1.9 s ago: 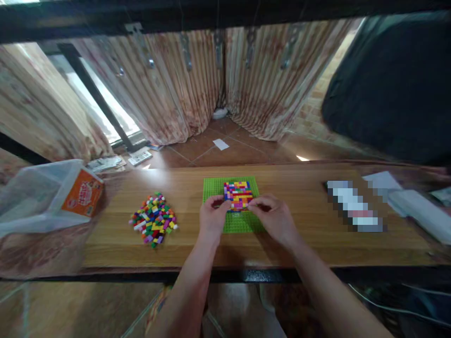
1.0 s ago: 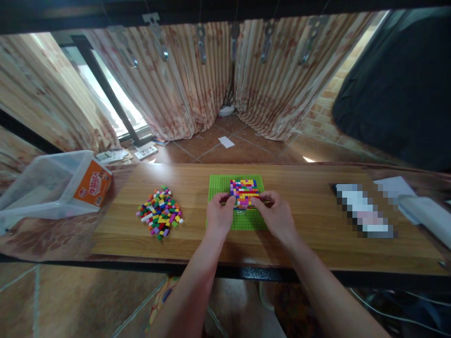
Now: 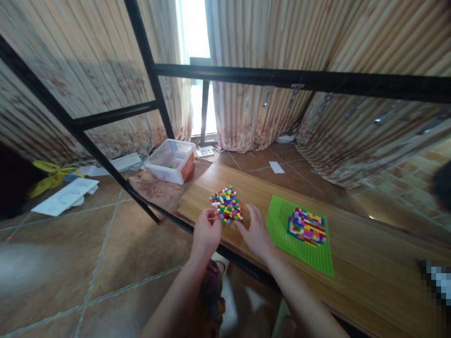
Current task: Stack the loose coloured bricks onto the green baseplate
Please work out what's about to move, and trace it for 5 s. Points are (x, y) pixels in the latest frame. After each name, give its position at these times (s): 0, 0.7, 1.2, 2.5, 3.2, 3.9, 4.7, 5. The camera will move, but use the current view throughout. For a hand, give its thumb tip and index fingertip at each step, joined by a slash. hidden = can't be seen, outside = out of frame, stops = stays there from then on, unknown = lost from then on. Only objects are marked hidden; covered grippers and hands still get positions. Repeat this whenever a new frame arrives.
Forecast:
pile of loose coloured bricks: (227, 204) (226, 198) (236, 206) (235, 202) (236, 200) (235, 201) (239, 209) (232, 202)
handful of coloured bricks: hidden hidden hidden hidden hidden hidden (253, 202) (265, 202)
left hand: (218, 221)/(217, 213) (222, 197)/(221, 187) (235, 199)/(238, 197) (236, 198)/(236, 197) (234, 196)/(235, 196) (233, 196)/(235, 196) (236, 195)/(236, 196) (223, 185)/(226, 184)
right hand: (236, 221)/(244, 205) (228, 208)/(232, 202) (231, 206)/(236, 204) (235, 205)/(237, 207) (235, 202)/(237, 205) (236, 200)/(237, 203) (258, 186)/(255, 194) (270, 186)/(268, 193)

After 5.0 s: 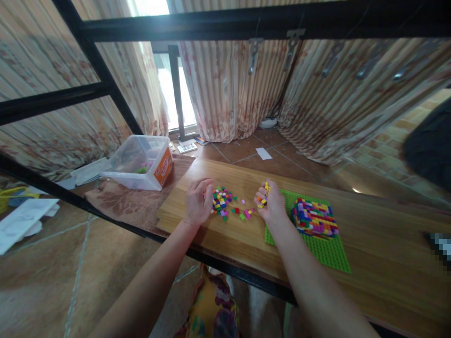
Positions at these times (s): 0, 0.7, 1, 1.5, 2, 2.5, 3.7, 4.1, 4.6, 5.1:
handful of coloured bricks: (262, 197) (241, 193) (258, 201) (289, 217) (301, 218) (292, 210) (288, 220) (294, 223) stops
left hand: (210, 186)/(214, 182) (224, 189)/(227, 189) (229, 188)/(248, 187) (276, 200)/(284, 198) (289, 200)/(301, 193) (281, 193)/(295, 184) (286, 204)/(295, 206) (292, 208)/(302, 211) stops
right hand: (266, 178)/(264, 187) (249, 177)/(246, 185) (265, 177)/(261, 190) (291, 195)/(293, 201) (378, 192)/(354, 202) (314, 229)/(312, 227) (346, 233)/(334, 231) (340, 233)/(332, 233) (331, 234)/(334, 236) (340, 233)/(340, 233)

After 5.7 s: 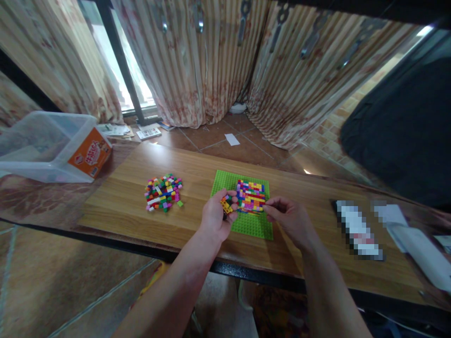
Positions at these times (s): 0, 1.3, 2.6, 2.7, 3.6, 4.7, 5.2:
handful of coloured bricks: (227, 206) (235, 202) (239, 205) (239, 205) (216, 198) (226, 204) (226, 205)
left hand: (227, 191)/(234, 193) (233, 188)/(244, 180) (236, 189)/(250, 185) (234, 188)/(249, 184) (215, 185)/(222, 186) (227, 193)/(231, 193) (227, 193)/(232, 193)
right hand: (261, 207)/(265, 208) (256, 201)/(249, 197) (253, 195)/(250, 192) (258, 197)/(251, 194) (269, 210)/(268, 214) (260, 209)/(266, 212) (257, 203)/(261, 212)

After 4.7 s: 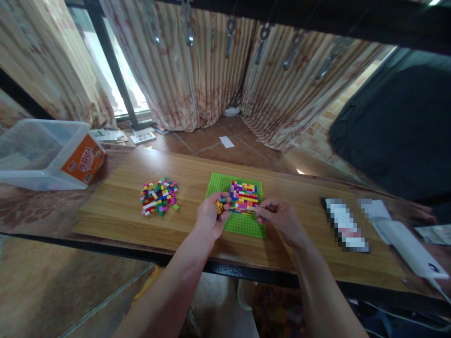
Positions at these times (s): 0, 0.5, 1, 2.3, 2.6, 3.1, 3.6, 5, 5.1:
small orange brick: hidden hidden hidden (225, 196) (226, 194) (227, 187) (227, 191) (234, 194) (234, 194)
left hand: (222, 194)/(226, 195) (222, 194)/(226, 194) (221, 196)/(226, 196) (218, 185)/(232, 187) (221, 189)/(229, 189) (227, 186)/(227, 193) (226, 183)/(223, 199) (217, 180)/(217, 193) (217, 180)/(217, 193)
right hand: (253, 208)/(259, 211) (251, 203)/(255, 211) (254, 201)/(256, 209) (235, 200)/(220, 192) (234, 197)/(225, 193) (231, 195)/(226, 188) (229, 191)/(226, 191) (236, 191)/(233, 193) (236, 191)/(233, 194)

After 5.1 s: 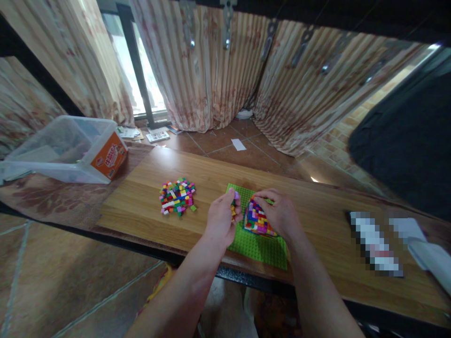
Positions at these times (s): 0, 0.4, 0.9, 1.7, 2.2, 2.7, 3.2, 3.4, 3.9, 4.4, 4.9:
handful of coloured bricks: (233, 209) (233, 211) (234, 210) (243, 216) (238, 214) (242, 217) hidden hidden hidden (236, 204) (236, 203)
small lilac brick: (236, 195) (235, 195) (237, 197) (249, 200) (263, 197) (253, 199) (253, 198) (253, 199) (253, 198) hidden hidden
left hand: (240, 184)/(238, 198) (237, 184)/(238, 199) (241, 188)/(239, 200) (255, 194)/(249, 205) (249, 194)/(250, 197) (249, 199)/(252, 201) (251, 200)/(254, 206) (252, 200)/(254, 209) (248, 198)/(252, 205) (229, 190)/(240, 186) (232, 189)/(243, 187)
right hand: (256, 196)/(252, 199) (254, 197)/(251, 200) (254, 197)/(249, 200) (254, 204)/(254, 199) (267, 198)/(262, 197) (258, 200)/(255, 201) (255, 199)/(255, 201) (254, 200)/(254, 201) (253, 200)/(254, 202) (263, 200)/(260, 201) (240, 212)/(236, 208)

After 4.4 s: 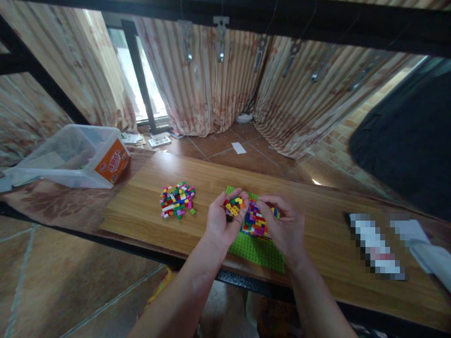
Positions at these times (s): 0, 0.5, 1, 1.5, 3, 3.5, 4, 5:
handful of coloured bricks: (235, 207) (234, 206) (235, 212) hidden (237, 215) (240, 217) (241, 217) (245, 216)
long yellow brick: (238, 201) (240, 199) (245, 199) (250, 198) (255, 206) (253, 203) (252, 205) hidden
left hand: (228, 193)/(238, 190) (230, 192)/(240, 191) (234, 197)/(240, 196) (254, 199)/(249, 208) (245, 205)/(243, 204) (247, 208)/(249, 205) (250, 207)/(252, 206) (256, 203)/(256, 195)
right hand: (260, 203)/(258, 204) (238, 215)/(234, 211) (251, 203)/(246, 205) (255, 200)/(252, 205) (259, 209)/(254, 207) (259, 207)/(256, 211) (258, 204)/(256, 208) (257, 205)/(249, 200)

